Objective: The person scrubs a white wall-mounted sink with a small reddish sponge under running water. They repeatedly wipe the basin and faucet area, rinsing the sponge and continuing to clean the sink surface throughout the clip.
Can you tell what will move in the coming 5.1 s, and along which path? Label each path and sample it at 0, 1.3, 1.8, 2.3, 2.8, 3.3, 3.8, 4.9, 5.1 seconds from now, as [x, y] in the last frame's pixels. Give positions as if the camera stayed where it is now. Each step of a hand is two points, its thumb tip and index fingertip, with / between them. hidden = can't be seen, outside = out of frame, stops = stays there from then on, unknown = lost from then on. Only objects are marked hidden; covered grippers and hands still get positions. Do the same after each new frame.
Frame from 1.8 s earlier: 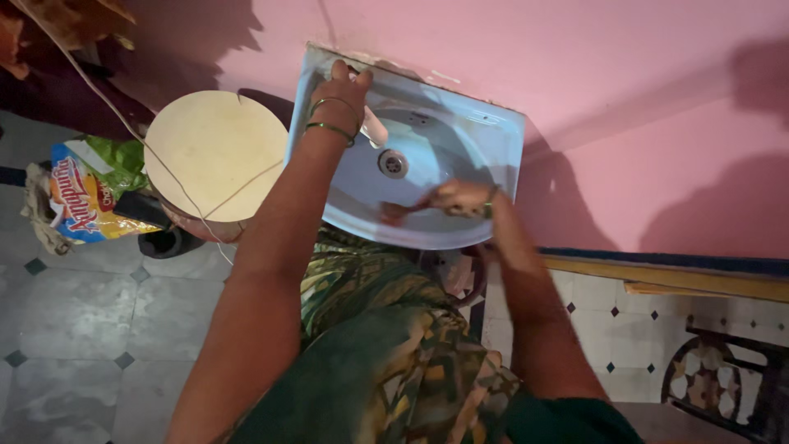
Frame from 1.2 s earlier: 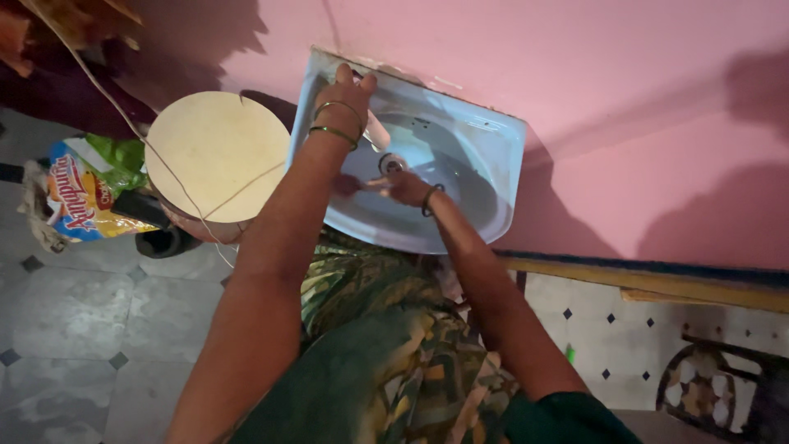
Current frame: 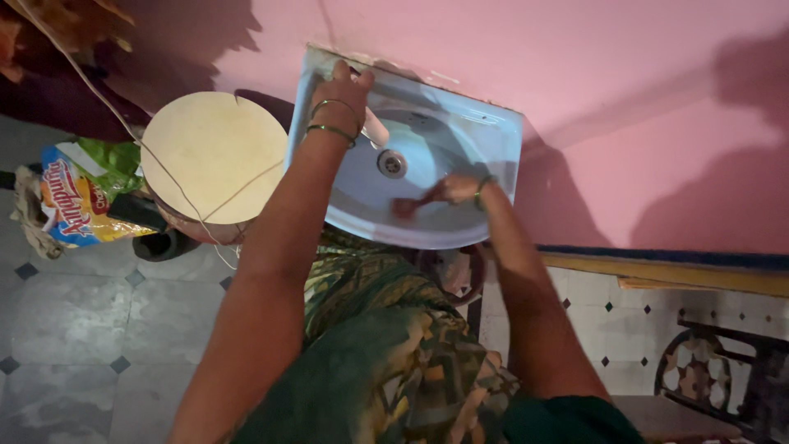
small reddish scrub brush: [408, 206] [389, 156] [374, 193] [443, 185] [395, 155] [393, 165] [451, 118] [493, 121] [490, 138]
right hand: [439, 200]/[416, 201] [408, 169]/[406, 162] [401, 195]/[390, 192] [456, 188]/[457, 185] [415, 168]/[401, 155] [404, 178]/[398, 171] [475, 149]/[472, 135] [497, 153]/[500, 132] [487, 167]/[492, 146]

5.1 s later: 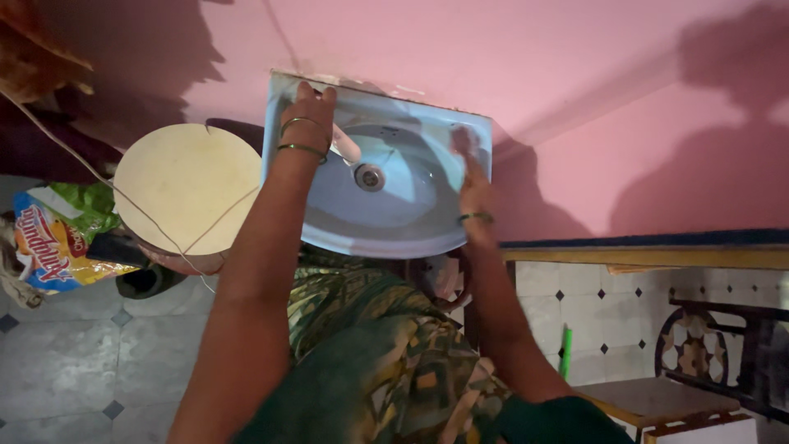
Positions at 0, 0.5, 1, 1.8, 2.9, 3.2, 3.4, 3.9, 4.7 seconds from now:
small reddish scrub brush: [462, 143] [413, 129] [447, 202] [435, 191] [346, 183] [431, 187] [345, 194] [461, 219] [387, 222]
left hand: [324, 124]/[327, 95] [323, 127]/[326, 94] [340, 121]/[332, 99] [338, 119]/[337, 101] [354, 129]/[356, 106] [350, 130]/[358, 104] [356, 130]/[363, 105] [357, 133]/[366, 105] [363, 136]/[369, 102]
right hand: [463, 171]/[465, 150] [433, 158]/[428, 141] [465, 211]/[465, 206] [449, 197]/[439, 191] [372, 190]/[364, 185] [429, 190]/[438, 199] [368, 204]/[366, 200] [468, 225]/[468, 226] [405, 243]/[393, 225]

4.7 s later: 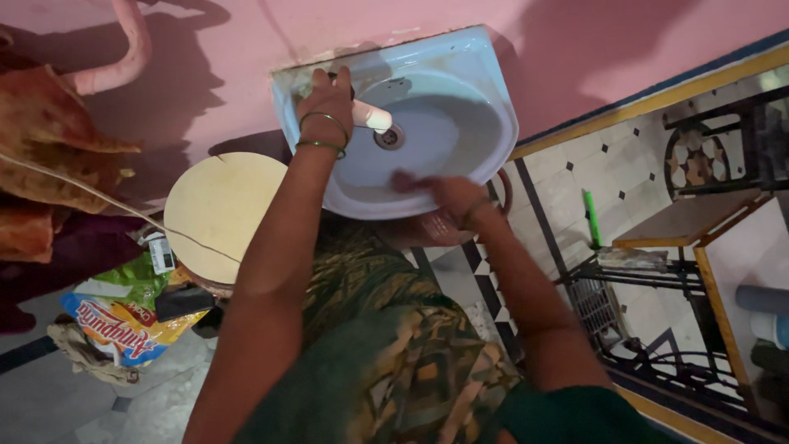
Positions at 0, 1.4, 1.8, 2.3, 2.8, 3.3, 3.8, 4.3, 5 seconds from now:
small reddish scrub brush: [407, 183] [415, 108] [416, 119] [357, 96] [461, 148] [396, 77] [436, 70] [374, 79] [502, 157]
left hand: [350, 106]/[342, 69] [331, 98]/[321, 74] [329, 105]/[315, 76] [322, 102]/[310, 79] [321, 99]/[311, 62] [324, 101]/[305, 65] [320, 101]/[299, 67] [313, 101]/[311, 66] [328, 100]/[319, 67]
right hand: [432, 196]/[414, 183] [446, 120]/[424, 102] [434, 123]/[428, 122] [399, 107]/[379, 98] [483, 157]/[474, 148] [436, 91]/[409, 74] [451, 97]/[440, 76] [399, 108]/[391, 84] [506, 184]/[511, 166]

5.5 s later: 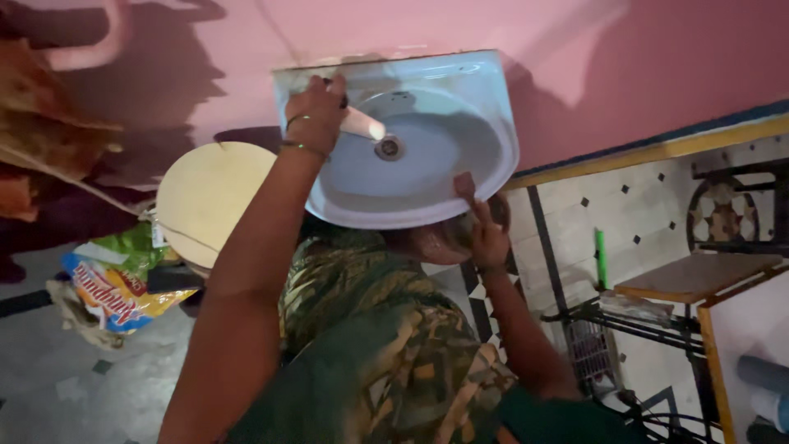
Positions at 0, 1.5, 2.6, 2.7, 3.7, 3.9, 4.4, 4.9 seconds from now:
small reddish scrub brush: [466, 189] [352, 184] [507, 183] [506, 184] [359, 231] [438, 227] [370, 217] [402, 201]
left hand: [345, 112]/[338, 79] [356, 103]/[343, 78] [354, 99]/[337, 73] [354, 98]/[337, 72] [346, 98]/[333, 63] [348, 101]/[333, 65] [346, 101]/[333, 67] [346, 103]/[333, 71]
right hand: [474, 220]/[474, 201] [370, 208]/[364, 186] [513, 190]/[508, 182] [509, 198]/[507, 186] [393, 274]/[381, 243] [459, 253]/[454, 239] [398, 245]/[395, 225] [417, 224]/[423, 204]

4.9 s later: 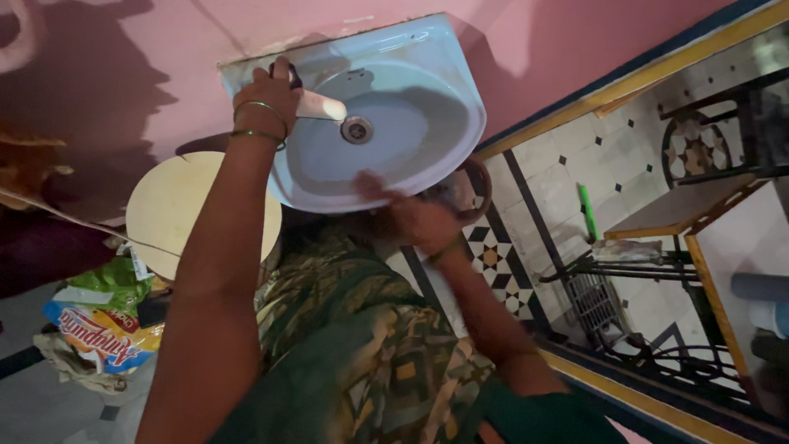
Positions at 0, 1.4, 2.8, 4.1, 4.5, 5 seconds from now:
small reddish scrub brush: [372, 187] [462, 90] [360, 62] [494, 114] [461, 76] [308, 69]
left hand: [299, 94]/[280, 62] [296, 99]/[277, 72] [279, 91]/[259, 59] [293, 93]/[263, 60] [283, 89]/[269, 57] [277, 88]/[264, 56]
right hand: [390, 209]/[394, 187] [471, 114]/[477, 99] [389, 86]/[379, 65] [514, 139]/[514, 121] [484, 102]/[478, 85] [344, 77]/[324, 65]

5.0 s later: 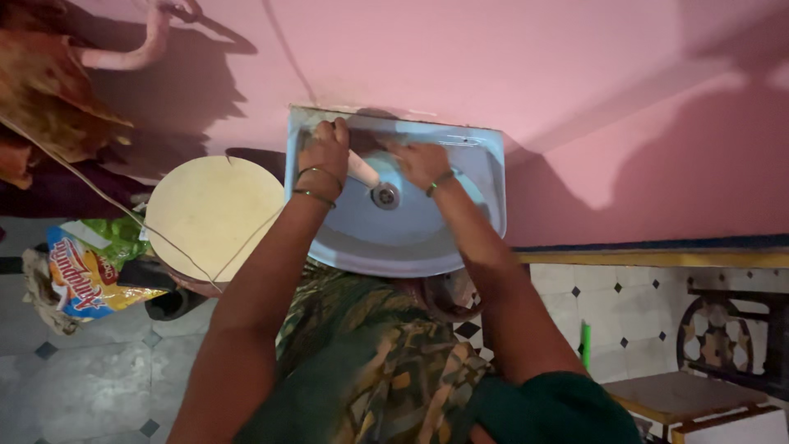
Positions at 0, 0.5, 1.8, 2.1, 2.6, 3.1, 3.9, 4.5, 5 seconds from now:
small reddish scrub brush: [367, 139] [490, 156] [437, 262] [349, 253] [349, 233] [364, 237] [349, 216] [392, 210] [447, 207]
left hand: [336, 146]/[336, 118] [338, 146]/[340, 121] [370, 155]/[361, 135] [375, 155]/[365, 134] [371, 153]/[361, 131] [369, 154]/[360, 132] [368, 150]/[350, 126] [361, 156]/[355, 130] [361, 154]/[354, 122]
right hand: [395, 155]/[382, 140] [499, 180]/[493, 170] [442, 297]/[450, 275] [375, 283]/[369, 257] [378, 259]/[370, 237] [384, 249]/[379, 242] [373, 231]/[360, 222] [399, 217]/[403, 215] [444, 204]/[455, 205]

